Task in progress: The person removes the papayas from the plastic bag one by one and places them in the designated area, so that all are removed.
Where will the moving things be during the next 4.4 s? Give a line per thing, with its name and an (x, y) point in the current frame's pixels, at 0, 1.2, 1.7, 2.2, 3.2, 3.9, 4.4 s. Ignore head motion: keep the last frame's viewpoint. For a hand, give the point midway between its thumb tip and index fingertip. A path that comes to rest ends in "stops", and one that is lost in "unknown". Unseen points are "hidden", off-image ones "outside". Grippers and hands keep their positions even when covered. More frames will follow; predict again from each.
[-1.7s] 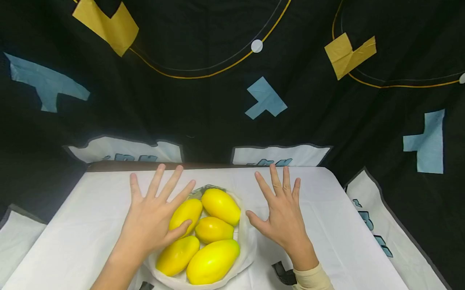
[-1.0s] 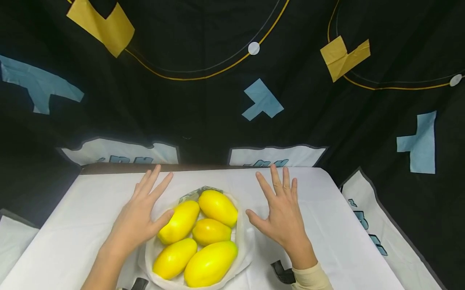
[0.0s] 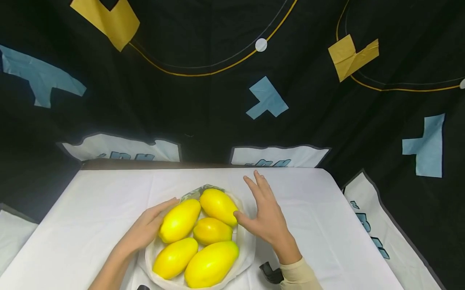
yellow papaya: (219, 207) (219, 207) (219, 206) (219, 207) (231, 193) (244, 188) (254, 188)
right hand: (235, 194) (216, 211) (217, 208) (215, 206) (227, 194) (241, 188) (250, 188)

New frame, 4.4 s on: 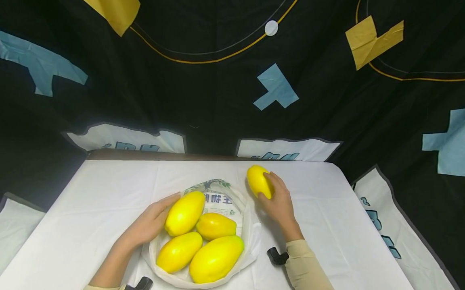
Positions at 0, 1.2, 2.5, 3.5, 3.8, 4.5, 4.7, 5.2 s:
small yellow papaya: (217, 227) (217, 227) (217, 227) (215, 226) (218, 222) (229, 204) (234, 199) (249, 189)
right hand: (256, 182) (254, 182) (212, 208) (203, 222) (206, 217) (219, 199) (225, 194) (240, 184)

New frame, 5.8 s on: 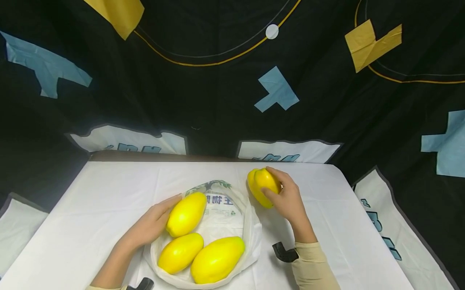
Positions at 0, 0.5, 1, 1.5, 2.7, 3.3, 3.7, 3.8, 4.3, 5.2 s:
small yellow papaya: (267, 184) (276, 182) (285, 183) (289, 191) stops
right hand: (259, 177) (270, 175) (278, 177) (282, 183) (275, 176) (255, 181) (238, 193) (235, 196) (220, 217) (211, 246)

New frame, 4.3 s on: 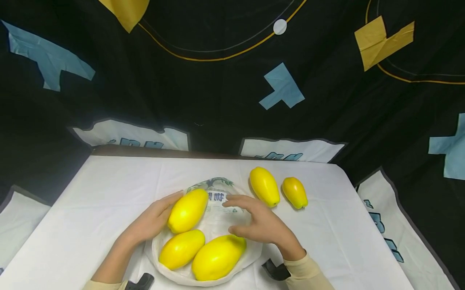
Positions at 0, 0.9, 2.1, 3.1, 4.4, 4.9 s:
large yellow papaya with green tip: (219, 258) (219, 258) (222, 250) (237, 212) (280, 181) (299, 178)
right hand: (222, 216) (212, 244) (217, 245) (233, 208) (276, 177) (296, 172)

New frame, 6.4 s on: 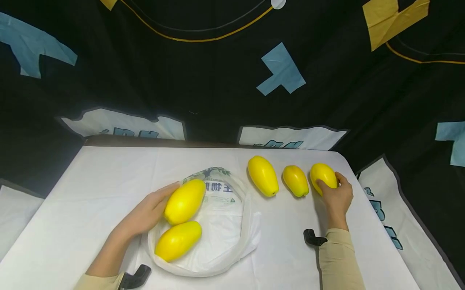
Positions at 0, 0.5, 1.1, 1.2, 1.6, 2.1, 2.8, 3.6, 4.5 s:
right hand: (322, 175) (318, 169) (275, 167) (267, 171) (239, 185) (206, 211) (175, 238) (172, 247) (177, 245)

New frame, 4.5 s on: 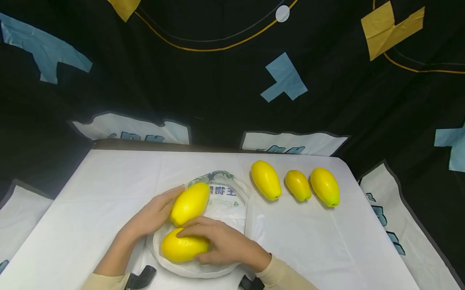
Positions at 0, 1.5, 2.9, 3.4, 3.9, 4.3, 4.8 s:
yellow papaya: (185, 246) (245, 206) (279, 217) stops
right hand: (182, 245) (242, 208) (274, 214) (273, 211) (261, 203) (240, 202) (215, 200)

